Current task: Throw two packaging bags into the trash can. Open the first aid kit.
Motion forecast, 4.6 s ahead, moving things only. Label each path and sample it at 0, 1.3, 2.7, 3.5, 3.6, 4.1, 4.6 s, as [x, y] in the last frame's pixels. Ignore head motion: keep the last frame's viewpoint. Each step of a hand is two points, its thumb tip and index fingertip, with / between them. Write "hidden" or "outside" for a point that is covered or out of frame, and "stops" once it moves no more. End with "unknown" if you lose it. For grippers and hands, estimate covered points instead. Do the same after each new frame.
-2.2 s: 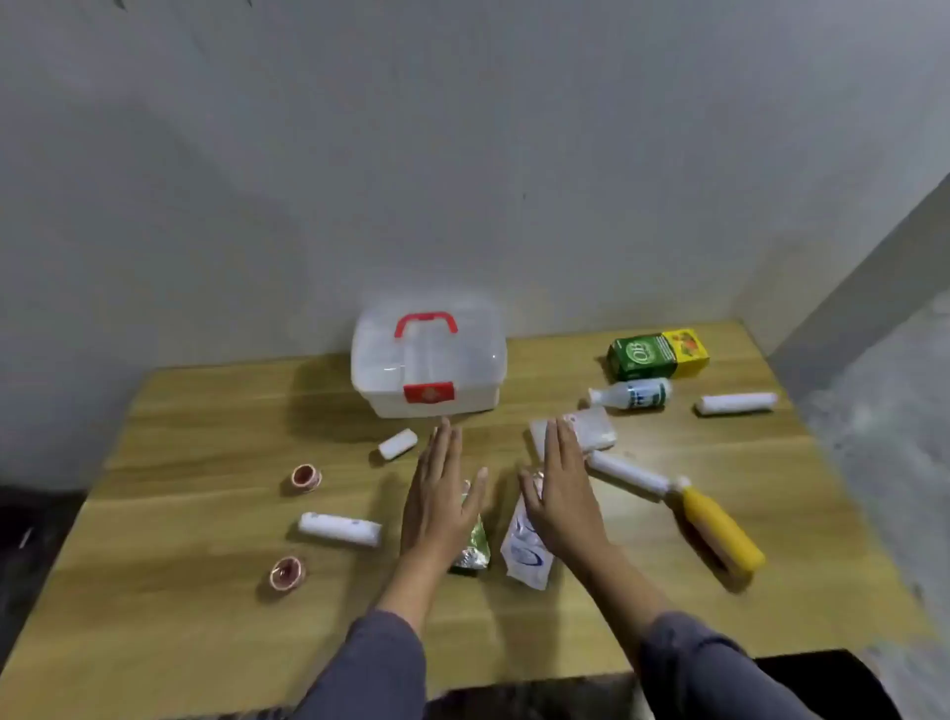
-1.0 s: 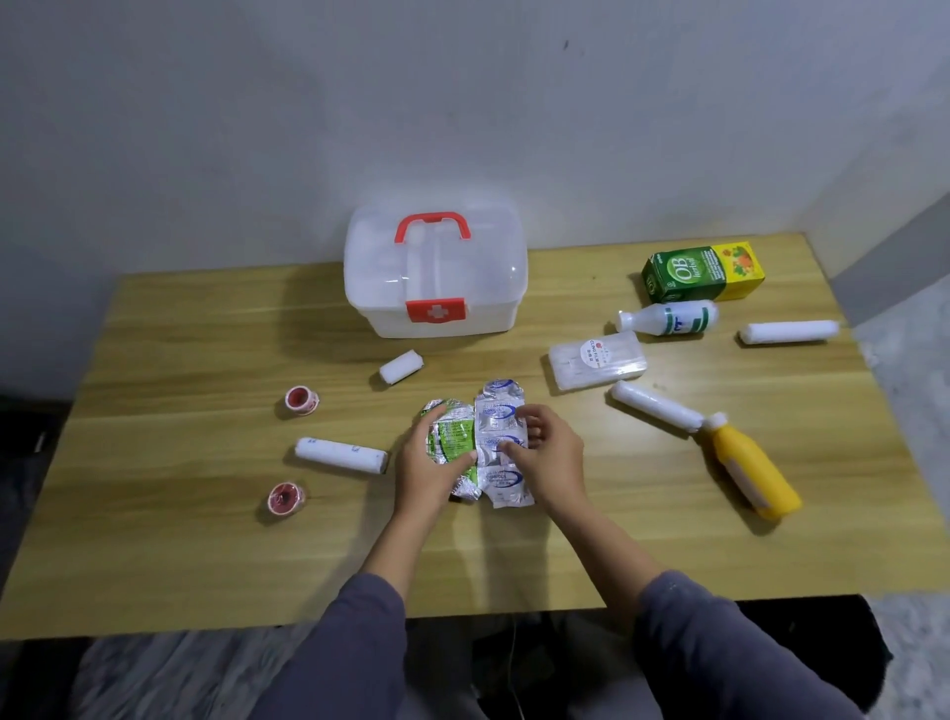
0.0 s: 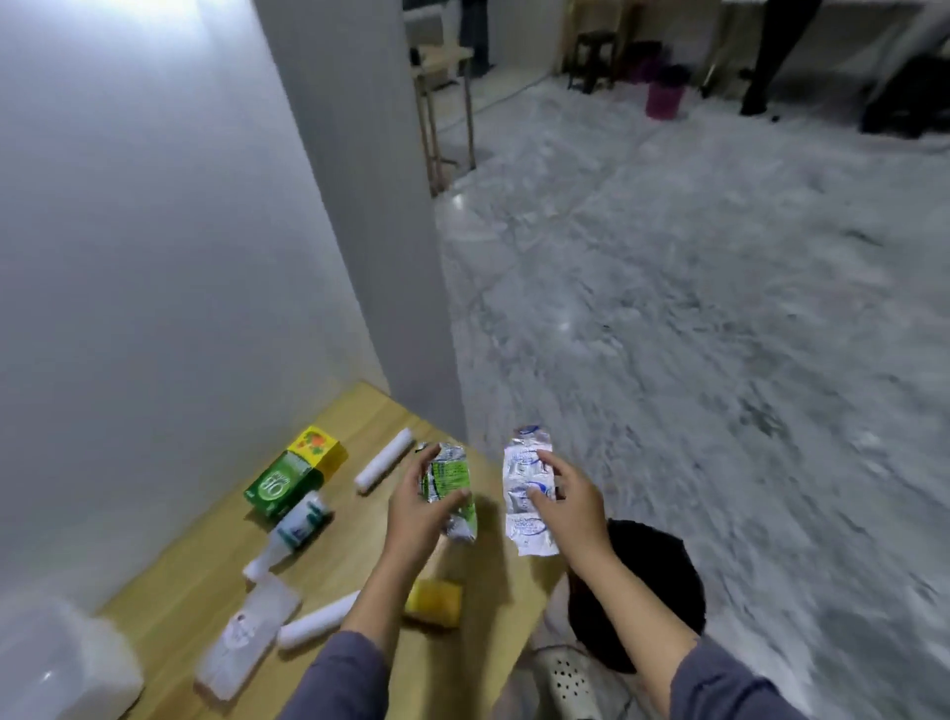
green foil packaging bag: [450, 487] [677, 543] hidden hidden hidden hidden hidden
silver and blue packaging bag: [528, 490] [692, 557] hidden hidden hidden hidden hidden
white first aid kit with red handle: [62, 668] [62, 668] [62, 668] [20, 688] [17, 693] [1, 717] outside
left hand: [465, 499]/[441, 451] [674, 505]/[654, 475] outside outside outside outside outside
right hand: [525, 495]/[526, 458] [719, 543]/[734, 527] outside outside outside outside outside

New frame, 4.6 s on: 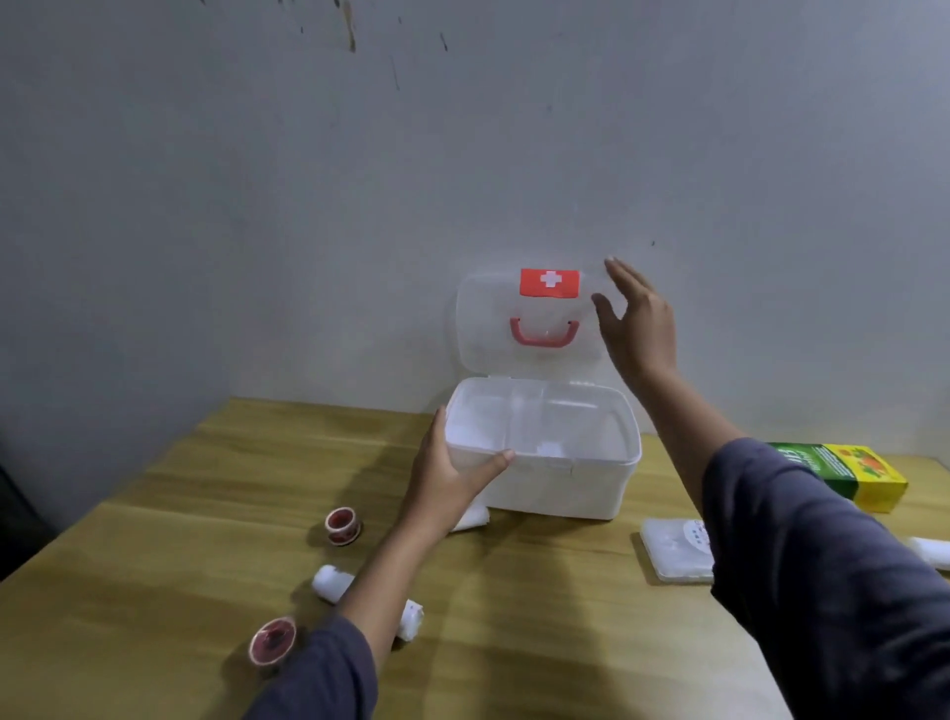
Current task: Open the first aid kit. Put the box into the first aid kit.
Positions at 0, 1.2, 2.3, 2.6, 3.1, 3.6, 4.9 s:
white first aid kit with red handle: [542, 408] [565, 425] stops
green and yellow carton: [842, 474] [799, 467] [663, 413] [641, 431] [609, 440] [592, 451] [590, 464]
left hand: [513, 450]/[462, 398] [535, 469]/[475, 411] [550, 467]/[481, 406] [550, 467]/[479, 409] [546, 466]/[474, 410] [546, 466]/[483, 409] [547, 469]/[474, 410]
right hand: [600, 296]/[611, 260] [769, 475]/[777, 432] [615, 402]/[633, 363] [583, 431]/[597, 385] [598, 443]/[599, 399] [595, 463]/[586, 431] [676, 573]/[674, 510]

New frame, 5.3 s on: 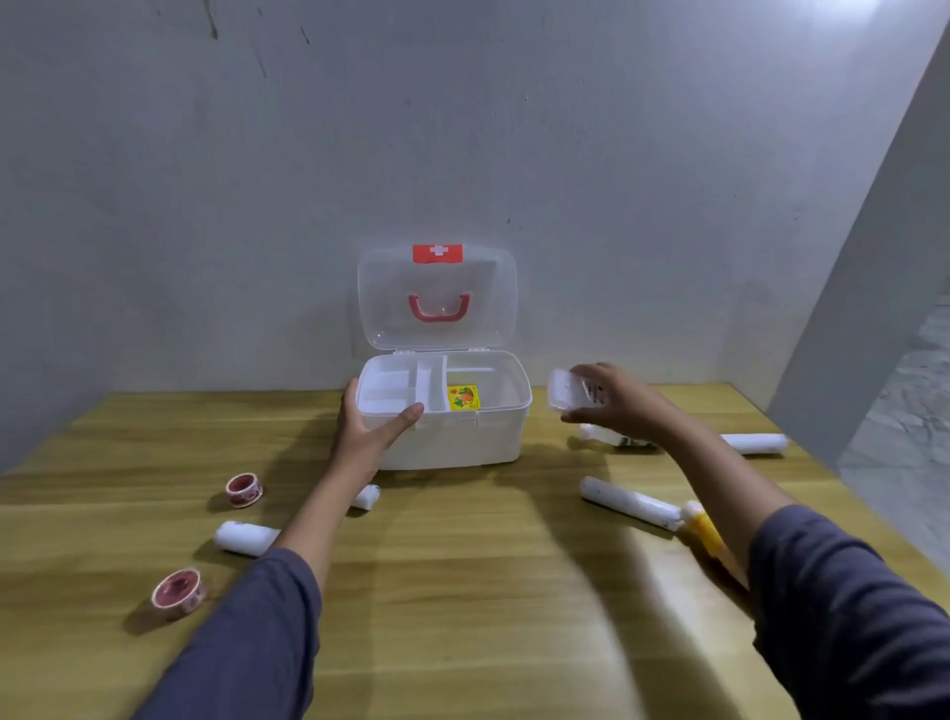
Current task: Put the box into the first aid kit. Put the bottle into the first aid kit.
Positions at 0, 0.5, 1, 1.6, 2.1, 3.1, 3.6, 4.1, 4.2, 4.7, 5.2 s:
clear flat plastic box: [579, 390] [472, 382] [470, 390] [466, 392] hidden hidden hidden hidden hidden hidden hidden
yellow bottle with white cap: [714, 540] hidden hidden hidden hidden [547, 345] [459, 399] [469, 397] stops
white bottle with green label: [616, 435] [616, 435] [616, 435] [616, 435] [616, 435] [616, 435] [616, 435] [616, 435] [620, 433] [593, 389] [504, 379]
right hand: [558, 412]/[566, 364] [464, 407]/[470, 370] [478, 412]/[468, 378] [464, 406]/[465, 371] [532, 386]/[536, 366] [543, 310]/[543, 307] [445, 392]/[454, 373] [570, 413]/[575, 390] [595, 446]/[591, 419] [581, 381]/[587, 356] [497, 367]/[501, 356]

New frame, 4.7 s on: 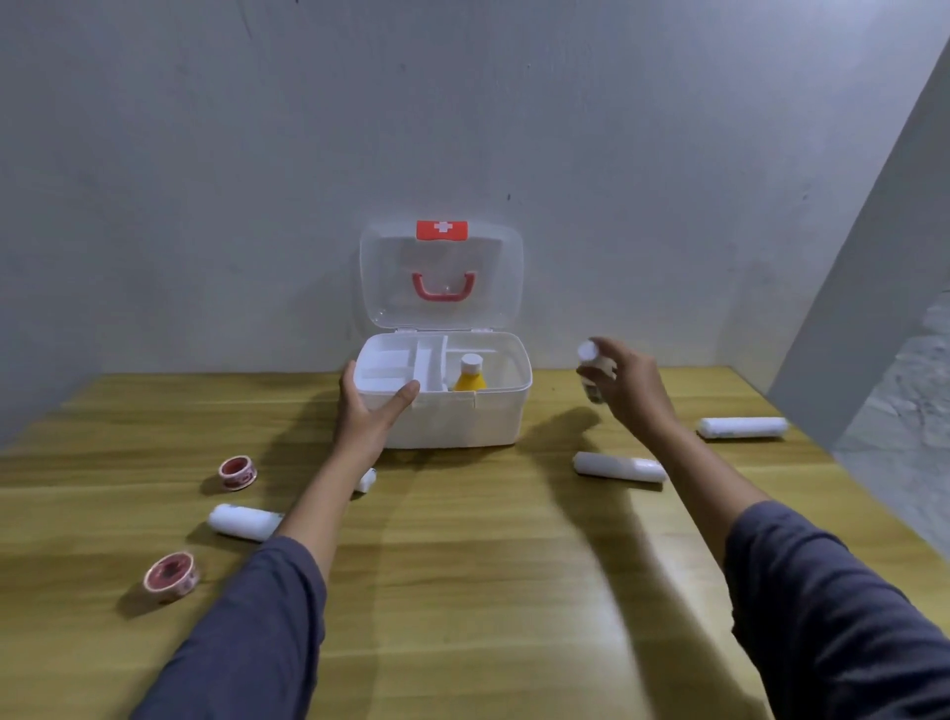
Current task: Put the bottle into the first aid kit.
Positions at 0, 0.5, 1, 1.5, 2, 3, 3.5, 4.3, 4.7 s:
white bottle with green label: [595, 371] [504, 360] [502, 370] stops
long white bandage roll: [742, 428] [742, 428] [742, 428] [732, 428] [641, 430] [573, 345] [515, 305] [519, 359] hidden
long white bandage roll: [619, 468] [619, 468] [619, 468] [619, 468] [619, 468] [582, 358] [507, 318] [516, 365] hidden
right hand: [582, 364]/[588, 338] [496, 348]/[501, 337] [534, 362]/[540, 348] [732, 422]/[727, 411] [626, 426]/[627, 422] [559, 336]/[567, 363] [514, 264]/[503, 276] [516, 345]/[502, 343] [519, 366]/[504, 351]

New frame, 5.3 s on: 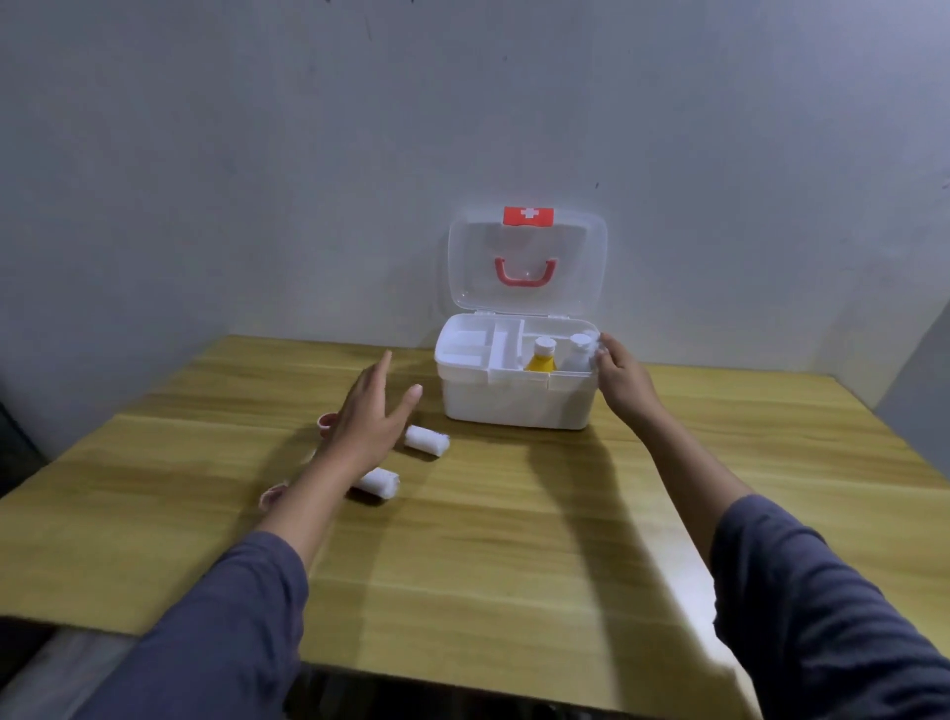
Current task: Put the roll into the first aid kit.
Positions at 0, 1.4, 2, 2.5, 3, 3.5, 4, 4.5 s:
small white gauze roll: [426, 441] [432, 400] [473, 344] [477, 351] hidden hidden hidden [466, 357]
white bandage roll with printed wrapper: [367, 480] [372, 429] [418, 366] [427, 360] [510, 322] [515, 336] [512, 337] [501, 345]
left hand: [415, 387]/[385, 350] [451, 390]/[429, 402] [492, 333]/[482, 341] [484, 316]/[464, 350] [534, 299]/[516, 288] [521, 333]/[511, 302] [508, 327]/[504, 304] [327, 423]/[310, 398]
right hand: [600, 348]/[577, 342] [603, 348]/[588, 334] [602, 345]/[597, 332] [601, 345]/[595, 331] [599, 347]/[597, 330] [599, 346]/[595, 329] [598, 348]/[597, 331] [595, 351]/[594, 339]

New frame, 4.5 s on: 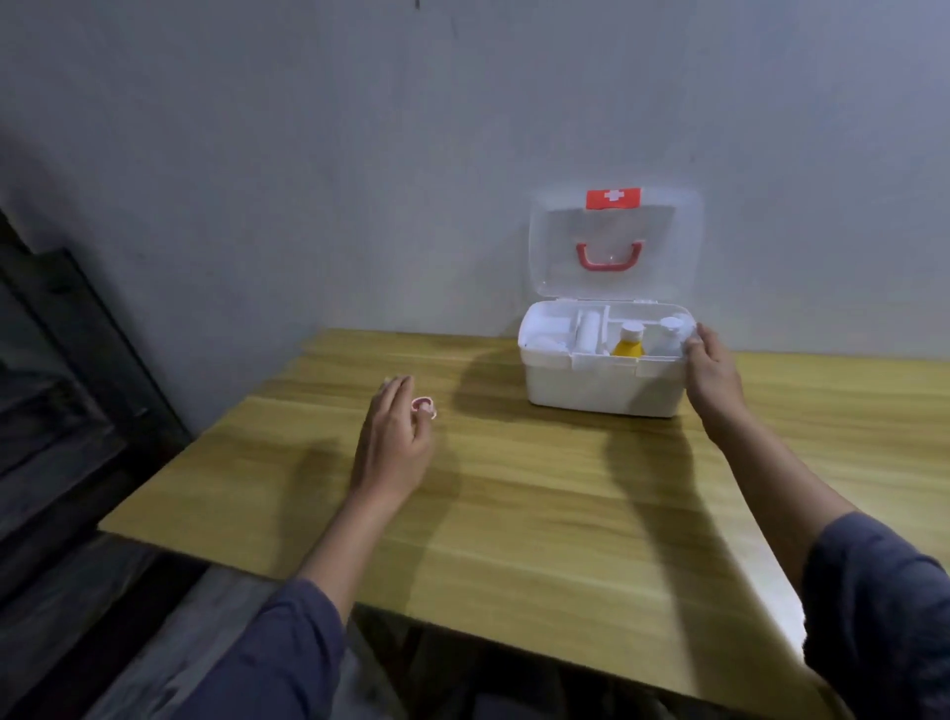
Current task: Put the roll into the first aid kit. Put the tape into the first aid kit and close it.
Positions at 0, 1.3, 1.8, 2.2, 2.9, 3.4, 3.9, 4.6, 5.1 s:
small red and white tape roll: [423, 408] [541, 292] [573, 308] [562, 312] stops
wide red and white tape roll: hidden [528, 301] [538, 309] [546, 316] [548, 315] hidden hidden [543, 314] [543, 314]
left hand: [422, 406]/[405, 383] [548, 298]/[543, 279] [586, 310]/[577, 290] [552, 323]/[554, 311] [552, 320]/[551, 316] [569, 305]/[554, 307] [554, 316]/[555, 325] [571, 341]/[547, 307] [576, 350]/[547, 313]
right hand: [689, 336]/[688, 324] [689, 336]/[692, 317] [686, 338]/[687, 318] [688, 336]/[683, 314] [687, 336]/[686, 315] [687, 336]/[684, 315] [687, 336]/[688, 316] [647, 248]/[659, 221] [612, 203]/[610, 190]

